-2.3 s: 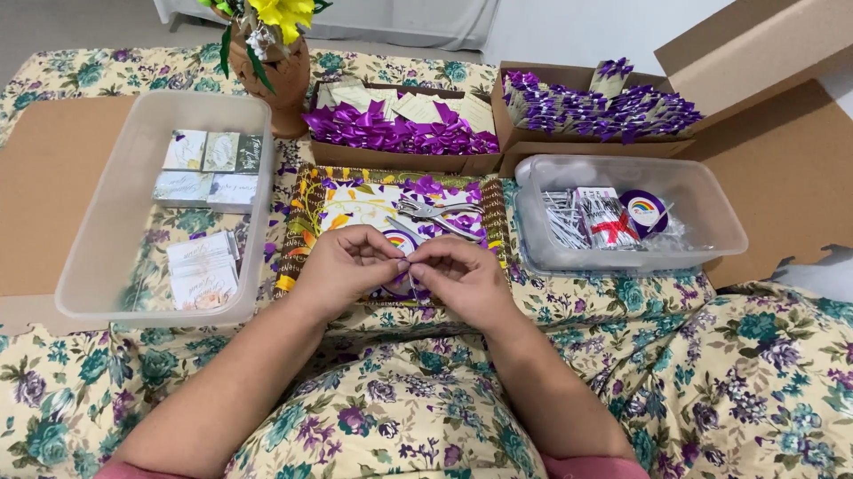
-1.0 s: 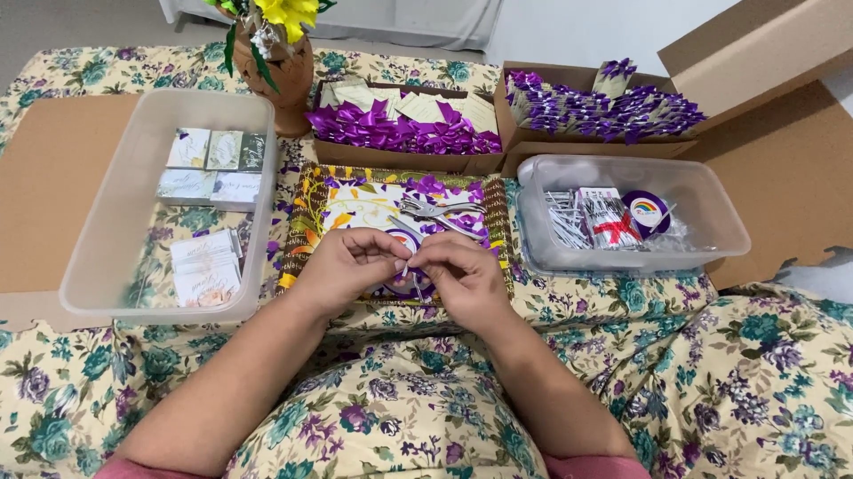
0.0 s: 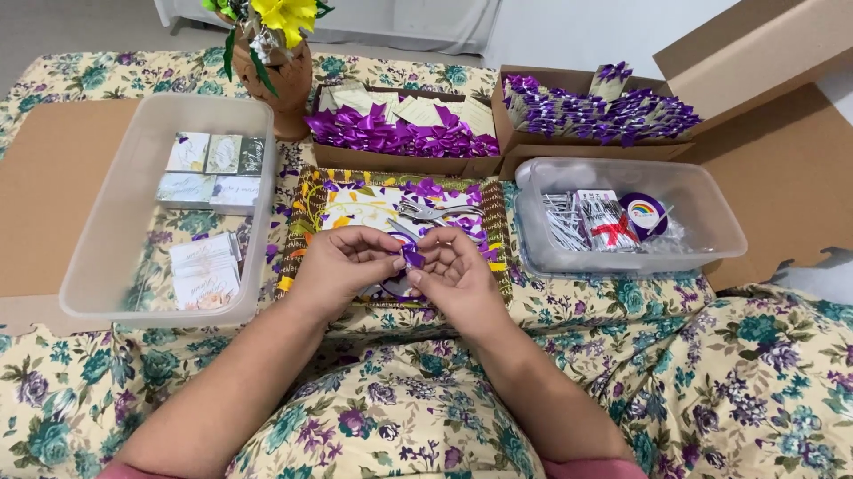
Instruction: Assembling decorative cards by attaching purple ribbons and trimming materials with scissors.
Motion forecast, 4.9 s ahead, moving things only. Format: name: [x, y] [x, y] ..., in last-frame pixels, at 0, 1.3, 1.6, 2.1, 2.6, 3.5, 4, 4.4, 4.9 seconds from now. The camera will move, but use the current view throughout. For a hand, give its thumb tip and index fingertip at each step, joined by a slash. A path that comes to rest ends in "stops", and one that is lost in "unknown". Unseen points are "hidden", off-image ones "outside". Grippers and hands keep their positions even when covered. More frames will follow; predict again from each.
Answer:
left hand: [399, 268]/[394, 247] [395, 257]/[393, 243] [400, 263]/[400, 243] [406, 271]/[408, 250] [401, 270]/[408, 252] [406, 260]/[408, 249] [408, 262]/[407, 252] [399, 266]/[399, 253] [402, 259]/[409, 261]
right hand: [413, 274]/[424, 242] [411, 281]/[415, 243] [413, 278]/[422, 240] [414, 268]/[419, 243] [416, 274]/[413, 269] [418, 268]/[418, 248] [420, 260]/[416, 257] stops

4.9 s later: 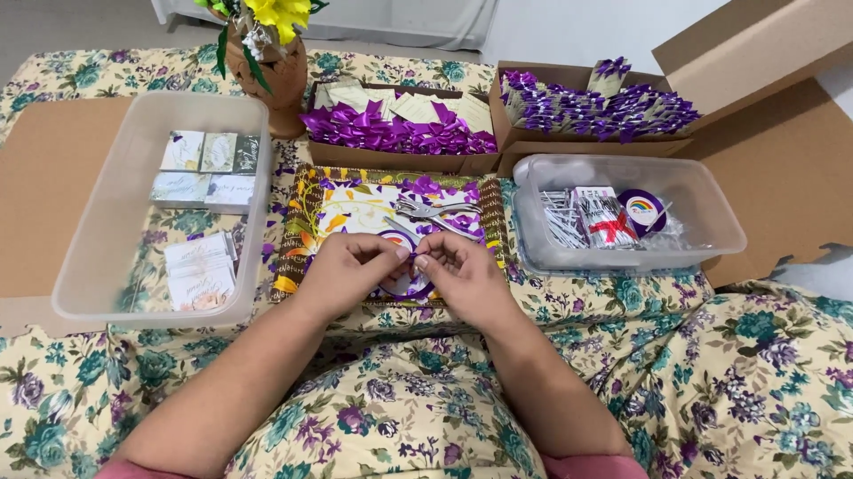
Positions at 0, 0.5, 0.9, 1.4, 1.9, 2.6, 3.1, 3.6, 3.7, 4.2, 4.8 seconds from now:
left hand: [400, 257]/[407, 259] [395, 245]/[401, 248] [391, 240]/[399, 242] [396, 254]/[402, 251] [403, 256]/[408, 253] [409, 265]/[412, 263] [408, 262]/[414, 258] [404, 258]/[410, 258] [405, 254]/[410, 255] [404, 254]/[414, 256] [405, 258]/[412, 250]
right hand: [421, 263]/[416, 257] [413, 268]/[412, 261] [398, 279]/[394, 275] [413, 276]/[410, 276] [419, 261]/[411, 262] [455, 262]/[433, 248] [426, 266]/[422, 269] [418, 273]/[418, 285] [418, 268]/[414, 286] [406, 283]/[408, 305] [408, 284]/[409, 306]

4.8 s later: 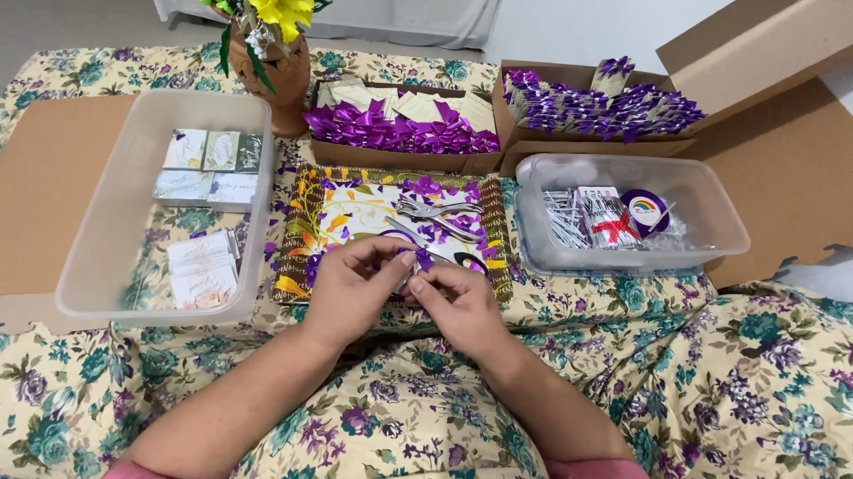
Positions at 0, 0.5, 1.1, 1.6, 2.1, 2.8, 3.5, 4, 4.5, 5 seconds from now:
small purple ribbon bow with twist tie: [421, 261] [419, 262] [426, 263] [426, 266] [426, 264] [426, 267] [446, 289] [441, 287] [437, 280] [434, 274]
left hand: [406, 258]/[413, 250] [423, 266]/[420, 252] [417, 257]/[420, 251] [409, 264]/[414, 266] [416, 257]/[422, 259] [412, 259]/[426, 258] [428, 284]/[439, 292] [431, 285]/[436, 263] [424, 281]/[426, 269] [423, 277]/[429, 267]
right hand: [410, 284]/[410, 306] [424, 282]/[422, 285] [416, 282]/[419, 283] [414, 286]/[425, 285] [415, 288]/[420, 287] [434, 276]/[428, 266] [443, 270]/[435, 265] [448, 274]/[436, 267] [437, 282]/[428, 286] [436, 278]/[431, 276]

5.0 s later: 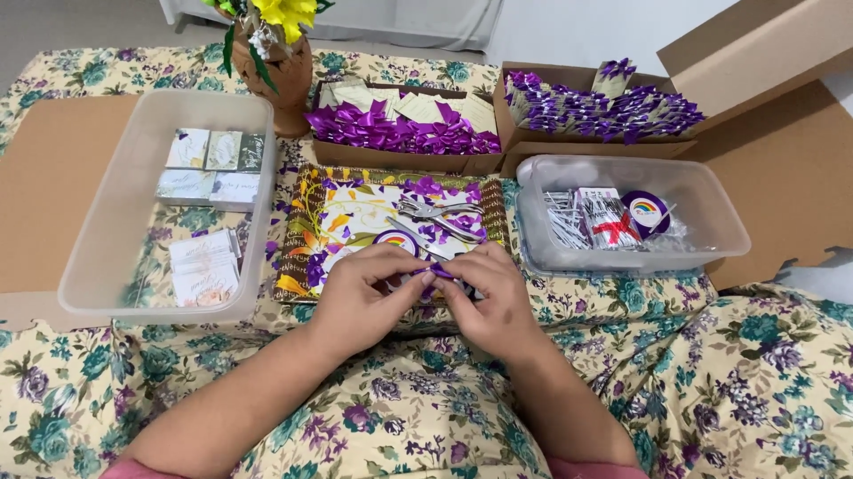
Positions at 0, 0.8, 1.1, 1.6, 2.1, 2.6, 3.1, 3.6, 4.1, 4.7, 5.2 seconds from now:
left hand: [425, 275]/[431, 264] [420, 267]/[426, 261] [424, 268]/[430, 263] [415, 266]/[427, 269] [428, 263]/[435, 267] [427, 259]/[437, 269] [433, 267]/[440, 264] [428, 263]/[436, 259] [428, 260]/[433, 257] [430, 264]/[431, 258] [420, 249]/[425, 249]
right hand: [438, 275]/[433, 274] [431, 276]/[429, 278] [438, 266]/[439, 256] [440, 274]/[435, 278] [442, 275]/[432, 271] [449, 268]/[453, 261] [451, 269]/[445, 279] [435, 269]/[432, 276] [447, 266]/[436, 281] [433, 271]/[437, 280] [424, 282]/[429, 289]

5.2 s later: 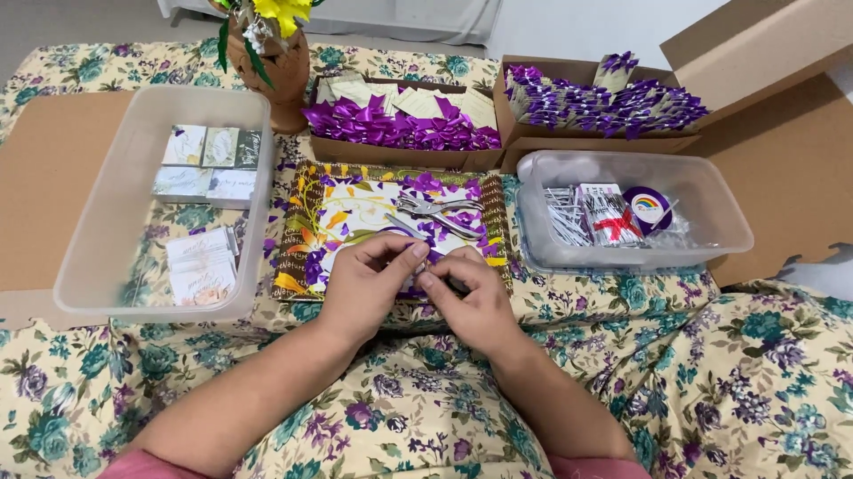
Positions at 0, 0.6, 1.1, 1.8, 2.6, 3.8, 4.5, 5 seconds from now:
small printed floral card: hidden hidden hidden hidden hidden [409, 229] [388, 221] [393, 234]
metal plier-style hole punch: [437, 209] [437, 209] [437, 209] [437, 209] [437, 209] [448, 210] [449, 225] [449, 230]
left hand: [421, 246]/[426, 247] [400, 237]/[419, 254] [423, 253]/[429, 265] [385, 229]/[392, 212] [354, 275]/[356, 229] [397, 233]/[389, 215] [385, 228]/[385, 207] [386, 231]/[396, 230]
right hand: [425, 279]/[430, 286] [425, 279]/[422, 291] [421, 285]/[426, 299] [462, 253]/[454, 270] [462, 248]/[468, 264] [458, 231]/[467, 208] [466, 248]/[453, 221] [467, 251]/[449, 221]

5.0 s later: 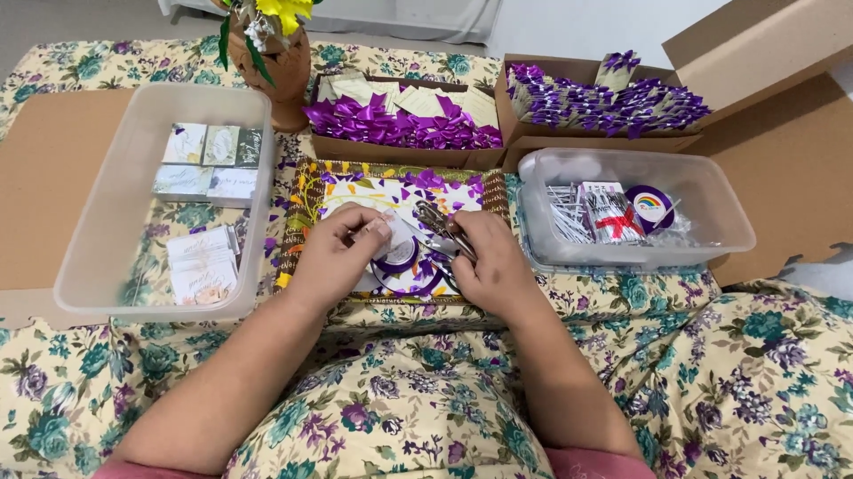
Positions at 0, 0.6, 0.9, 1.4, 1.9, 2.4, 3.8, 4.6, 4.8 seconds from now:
metal plier-style hole punch: [446, 230] [443, 240] [443, 242] stops
left hand: [384, 231]/[394, 230] [396, 234]/[390, 207] [388, 230]/[388, 207] [386, 231]/[390, 212] [385, 232]/[390, 217] stops
right hand: [465, 251]/[447, 221] [464, 258]/[443, 227] [464, 261]/[443, 228] [462, 260]/[443, 237] [467, 256]/[446, 238] [466, 259]/[447, 237] [468, 258]/[446, 240] [471, 257]/[449, 242] [458, 255]/[449, 234]

